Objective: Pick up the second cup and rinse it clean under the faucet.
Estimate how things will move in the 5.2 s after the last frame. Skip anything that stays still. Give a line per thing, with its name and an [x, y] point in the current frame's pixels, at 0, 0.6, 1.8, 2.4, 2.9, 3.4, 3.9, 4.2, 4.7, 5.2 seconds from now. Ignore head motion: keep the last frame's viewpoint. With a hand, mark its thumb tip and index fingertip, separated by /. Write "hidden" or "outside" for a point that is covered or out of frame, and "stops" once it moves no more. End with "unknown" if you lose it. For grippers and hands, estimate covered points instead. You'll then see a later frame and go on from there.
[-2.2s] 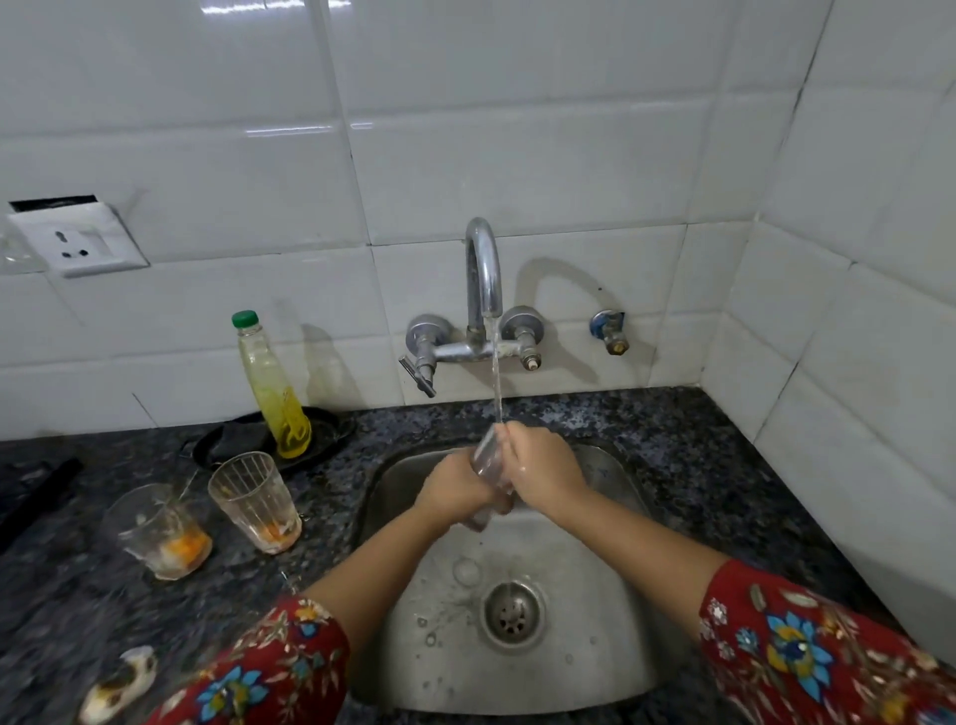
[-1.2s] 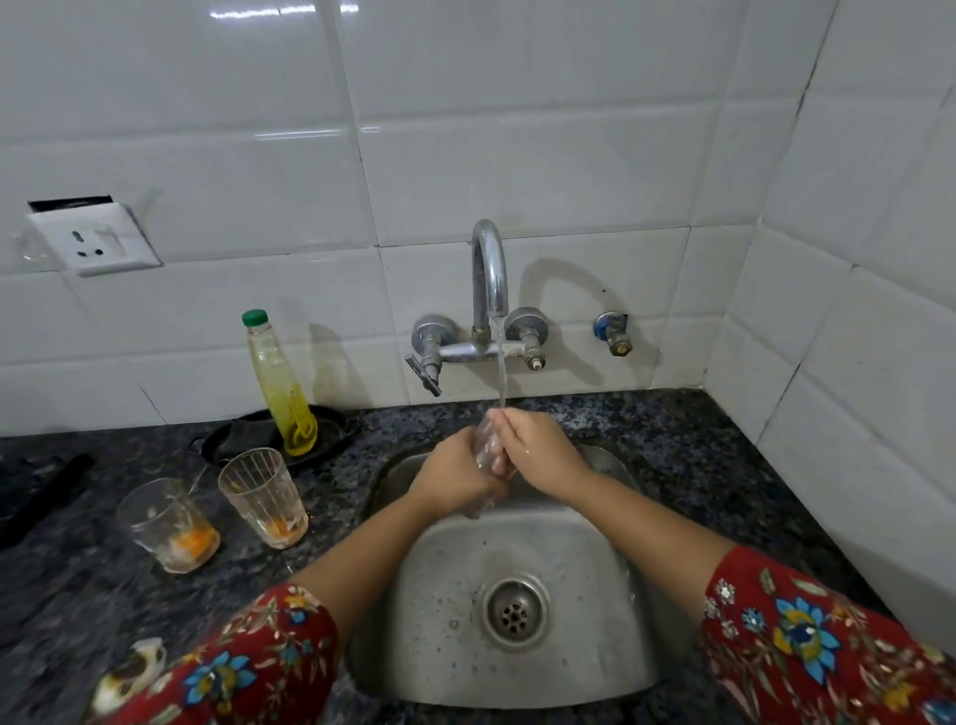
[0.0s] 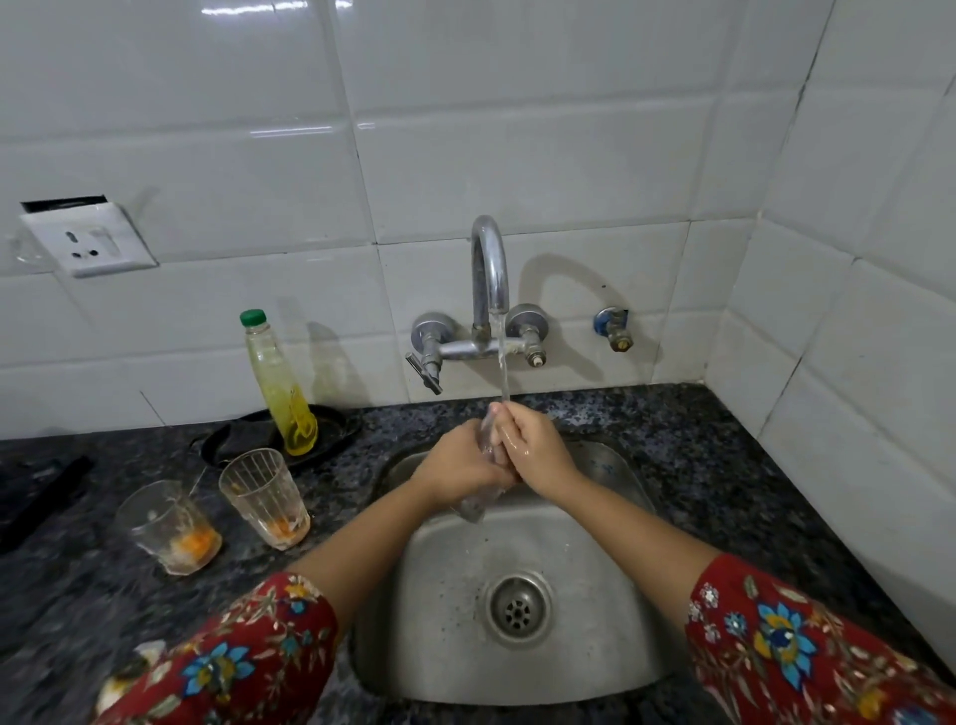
clear drinking glass: [484, 463] [477, 507] [492, 433] [516, 463] [508, 474] [478, 446] [520, 489] [516, 491] [518, 485] [509, 488]
left hand: [514, 479]/[504, 450] [479, 467]/[502, 495] [520, 430]/[516, 428] [536, 422]/[527, 424] [511, 414]/[509, 433] [447, 447]/[494, 480] [543, 444]/[527, 449] [530, 430]/[516, 435] [446, 361]/[410, 359] [457, 369]/[427, 338]
right hand: [492, 405]/[496, 440] [482, 465]/[475, 474] [486, 481]/[485, 471] [495, 507]/[498, 488] [497, 503]/[494, 483] [455, 411]/[487, 396] [503, 526]/[510, 492] [485, 505]/[500, 472] [486, 511]/[505, 473] [481, 517]/[520, 473]

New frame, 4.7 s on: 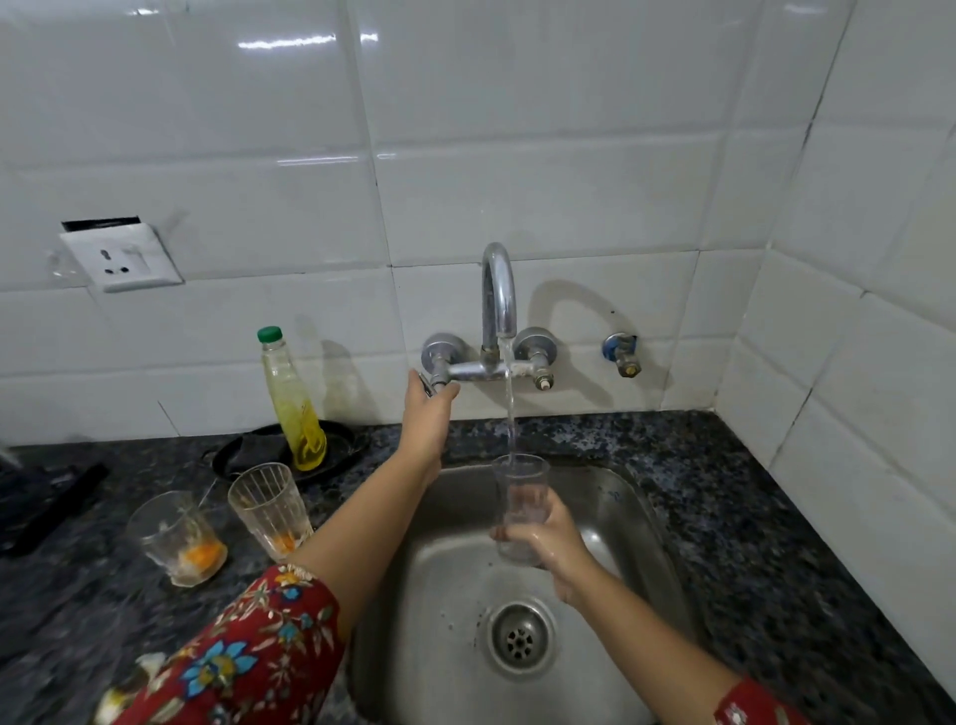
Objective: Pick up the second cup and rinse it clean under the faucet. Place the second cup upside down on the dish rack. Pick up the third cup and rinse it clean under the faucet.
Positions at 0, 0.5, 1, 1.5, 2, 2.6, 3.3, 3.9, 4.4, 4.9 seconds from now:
clear drinking glass: [521, 508] [512, 511] [500, 532] [533, 486] [464, 488] [32, 458] outside stops
left hand: [454, 382]/[419, 379] [465, 390]/[436, 359] [466, 426]/[444, 391] [473, 537]/[476, 521] [372, 511]/[381, 489] outside outside outside outside [125, 586]/[138, 579]
right hand: [489, 534]/[509, 496] [484, 539]/[525, 496] [498, 554]/[527, 513] [509, 510]/[545, 439] [457, 483]/[498, 453] [22, 441]/[42, 450] outside outside outside [238, 555]/[309, 496]

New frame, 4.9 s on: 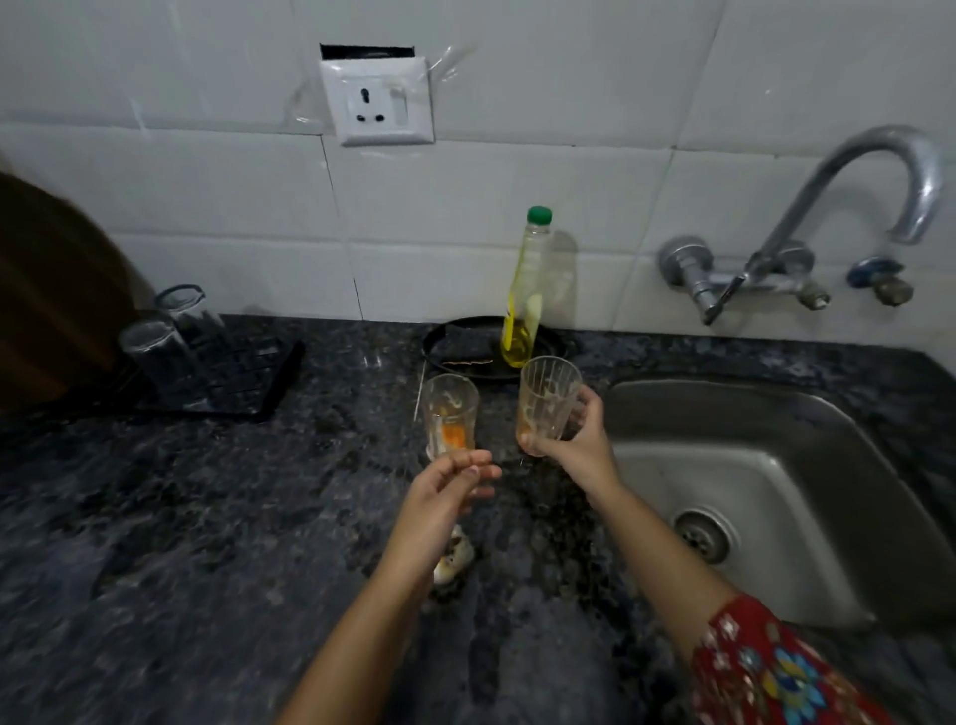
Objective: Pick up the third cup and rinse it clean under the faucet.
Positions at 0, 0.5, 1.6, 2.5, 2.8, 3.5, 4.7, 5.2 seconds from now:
ribbed clear drinking glass: [547, 405] [638, 428] [843, 413] [789, 405] [803, 402] [806, 393] [755, 459] [765, 434]
left hand: [477, 462]/[492, 457] [537, 455]/[549, 447] [725, 273]/[692, 312] [772, 455]/[766, 405] [794, 416]/[782, 392] [822, 417]/[800, 381] [712, 454]/[720, 417] [766, 474]/[756, 424]
right hand: [519, 443]/[566, 393] [602, 463]/[636, 409] [804, 437]/[827, 402] [833, 437]/[802, 420] [797, 431]/[801, 449] [819, 417]/[795, 418] [810, 465]/[784, 456] [791, 453]/[757, 453]

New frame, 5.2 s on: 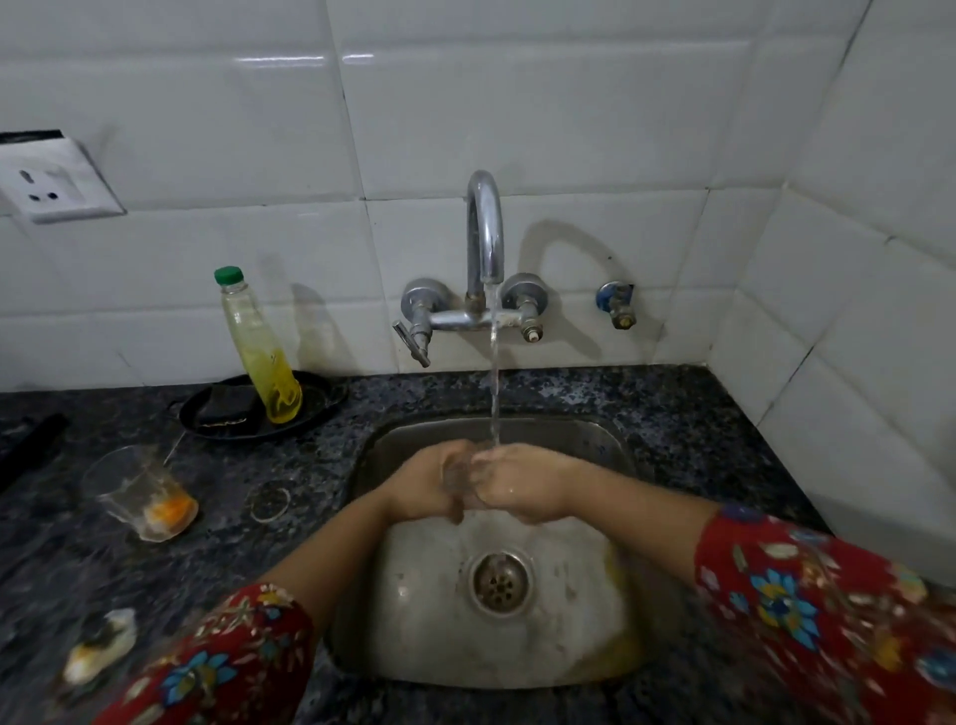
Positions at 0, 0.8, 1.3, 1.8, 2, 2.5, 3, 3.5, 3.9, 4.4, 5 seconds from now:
ribbed clear drinking glass: [462, 477] [480, 445] [492, 433] [460, 497] [434, 527] [455, 467] [462, 441] [458, 446] [457, 436] [467, 441] [477, 472]
left hand: [464, 519]/[477, 464] [501, 467]/[505, 422] [496, 469]/[489, 430] [477, 531]/[484, 476] [454, 562]/[445, 509] [482, 496]/[487, 469] [492, 465]/[494, 433] [488, 462]/[498, 446] [495, 440]/[508, 431] [505, 438]/[512, 428] [479, 421]/[501, 436]
right hand: [495, 494]/[468, 496] [508, 450]/[498, 451] [507, 469]/[496, 488] [506, 520]/[463, 510] [496, 549]/[462, 522] [505, 438]/[490, 455] [475, 376]/[476, 407] [488, 383]/[482, 417] [489, 369]/[483, 405] [486, 364]/[486, 406] [469, 422]/[457, 437]

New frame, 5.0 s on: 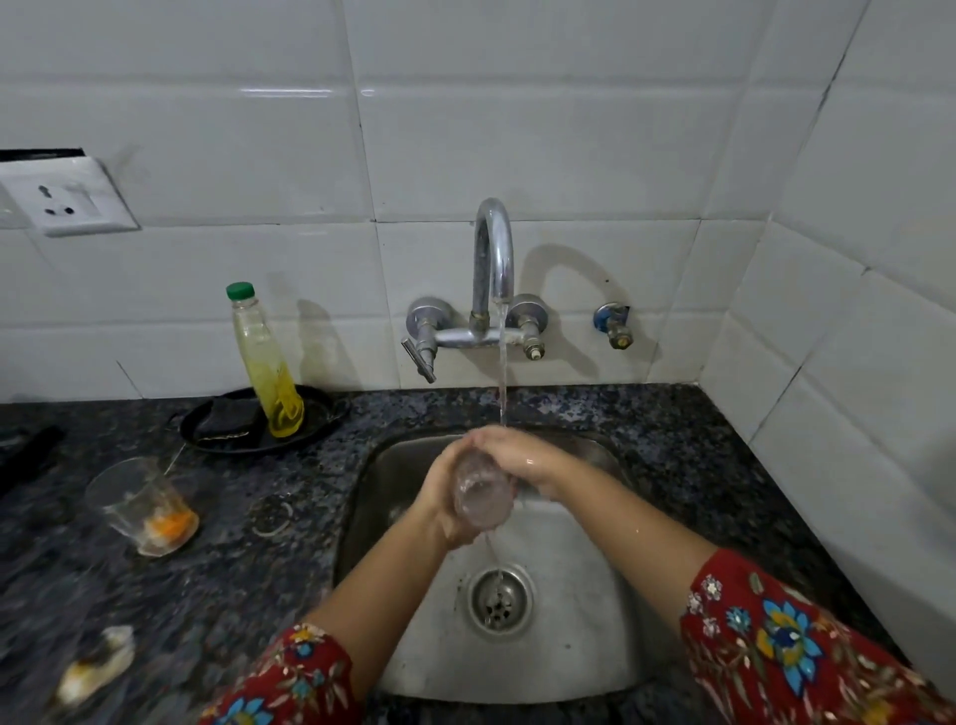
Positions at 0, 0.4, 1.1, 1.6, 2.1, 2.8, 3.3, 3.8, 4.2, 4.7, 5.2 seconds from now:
ribbed clear drinking glass: [482, 486] [472, 434] [465, 413] [491, 436] [510, 477] [460, 432] [523, 483] [513, 486] [507, 497] [501, 477] [504, 535]
left hand: [484, 435]/[506, 451] [445, 417]/[492, 436] [499, 399]/[486, 412] [511, 403]/[518, 411] [513, 413]/[528, 412] [432, 432]/[479, 448] [524, 421]/[532, 426] [532, 430]/[524, 432] [497, 397]/[502, 422] [439, 337]/[402, 330] [470, 449]/[475, 438]
right hand: [476, 436]/[462, 451] [493, 466]/[488, 411] [487, 459]/[502, 450] [482, 481]/[476, 480] [504, 514]/[488, 503] [435, 429]/[484, 397] [512, 523]/[502, 505] [483, 513]/[492, 486] [479, 509]/[487, 493] [470, 503]/[502, 471] [492, 554]/[497, 529]

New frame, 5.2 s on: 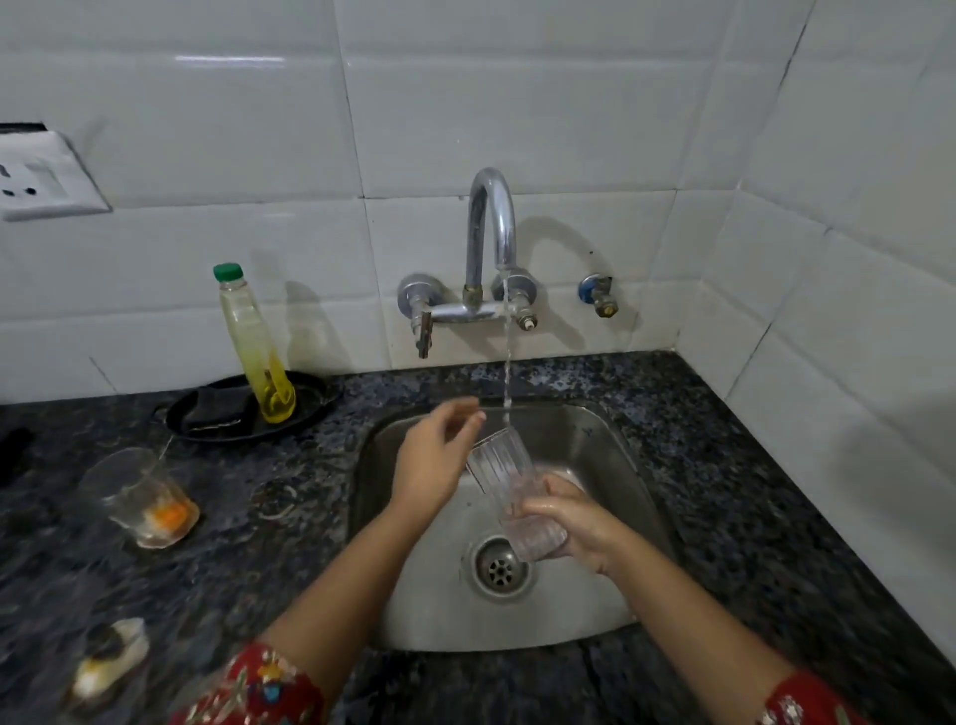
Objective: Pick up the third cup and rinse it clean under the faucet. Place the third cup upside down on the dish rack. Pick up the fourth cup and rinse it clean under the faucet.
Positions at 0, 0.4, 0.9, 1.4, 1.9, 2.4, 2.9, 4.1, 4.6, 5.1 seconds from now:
ribbed clear drinking glass: [515, 493] [536, 485] [539, 501] [343, 429] [11, 388] outside outside stops
clear glass with orange and white residue: [142, 498] [142, 498] [142, 498] [142, 498] [142, 498] [142, 498] [142, 498] [161, 495] [454, 462] [508, 445]
left hand: [480, 414]/[481, 404] [482, 492]/[496, 512] [496, 542]/[505, 553] [130, 482]/[152, 462] outside outside outside [25, 530]/[46, 510] [388, 398]/[379, 388] [431, 303]/[423, 339]
right hand: [506, 512]/[508, 489] [537, 495]/[567, 446] [522, 507]/[555, 459] [357, 414]/[360, 421] outside/[25, 360] outside outside [117, 541]/[140, 467] [422, 486]/[451, 433] [489, 439]/[503, 417]

